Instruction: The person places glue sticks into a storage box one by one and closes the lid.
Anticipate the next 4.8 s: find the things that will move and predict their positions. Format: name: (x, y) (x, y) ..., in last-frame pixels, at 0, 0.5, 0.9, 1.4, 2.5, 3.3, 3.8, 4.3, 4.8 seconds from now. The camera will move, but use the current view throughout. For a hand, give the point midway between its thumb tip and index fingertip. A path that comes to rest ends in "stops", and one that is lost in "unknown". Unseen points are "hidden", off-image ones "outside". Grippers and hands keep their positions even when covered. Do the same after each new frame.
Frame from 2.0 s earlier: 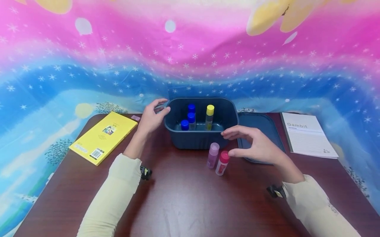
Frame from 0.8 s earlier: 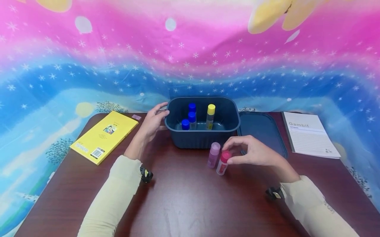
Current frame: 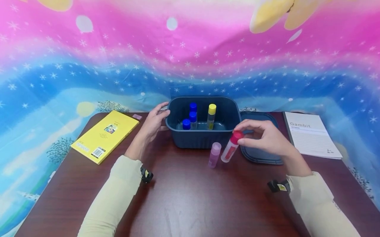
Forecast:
red-capped glue stick: (232, 147) (237, 128) (236, 116) (227, 114) (213, 116) (207, 121) stops
right hand: (240, 136) (250, 116) (254, 106) (239, 101) (218, 105) (209, 114) (208, 117) (208, 116) (210, 111)

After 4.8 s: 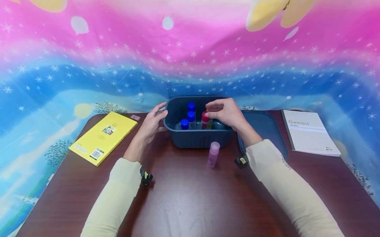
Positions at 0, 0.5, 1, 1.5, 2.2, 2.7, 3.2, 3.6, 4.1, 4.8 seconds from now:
translucent purple glue stick: (213, 155) (213, 155) (213, 155) (213, 155) (213, 156) (209, 150) (202, 133) (202, 124) (206, 116) (212, 120)
right hand: (208, 110) (211, 111) (213, 124) (211, 143) (210, 151) (209, 144) (209, 123) (212, 112) (216, 105) (211, 116)

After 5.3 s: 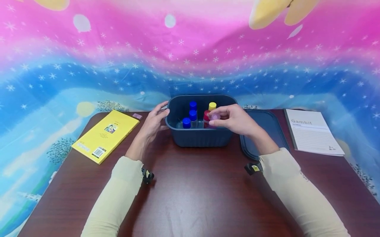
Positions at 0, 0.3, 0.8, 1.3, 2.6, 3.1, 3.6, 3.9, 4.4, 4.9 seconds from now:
right hand: (211, 120) (210, 121) (210, 123) (210, 124) (225, 109) (252, 100) (270, 103) (277, 108) (282, 115) (284, 123)

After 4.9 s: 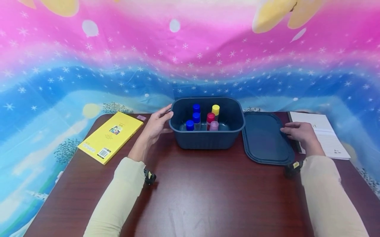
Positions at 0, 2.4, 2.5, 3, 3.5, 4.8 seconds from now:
dark blue storage box lid: (267, 138) (287, 109) (288, 105) (271, 98) (247, 90) (232, 73)
left hand: (174, 108) (169, 107) (169, 106) (170, 98) (193, 100) (184, 92)
right hand: (287, 126) (322, 98) (324, 96) (305, 93) (282, 87) (277, 59)

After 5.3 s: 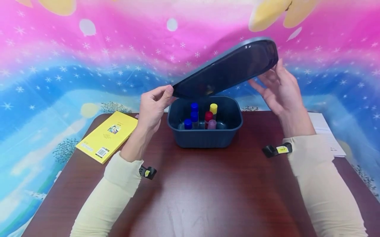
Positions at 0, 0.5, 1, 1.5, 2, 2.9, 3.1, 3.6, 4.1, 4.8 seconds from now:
dark blue storage box lid: (227, 69) (222, 78) (215, 84) (212, 86) (207, 93) (206, 103) (205, 104) (205, 109) (205, 112) (205, 113)
left hand: (176, 86) (175, 89) (172, 93) (171, 100) (168, 101) (171, 111) (172, 113) (174, 119) (175, 122) (176, 124)
right hand: (275, 56) (273, 61) (262, 72) (259, 77) (247, 95) (244, 108) (244, 111) (242, 115) (241, 119) (240, 119)

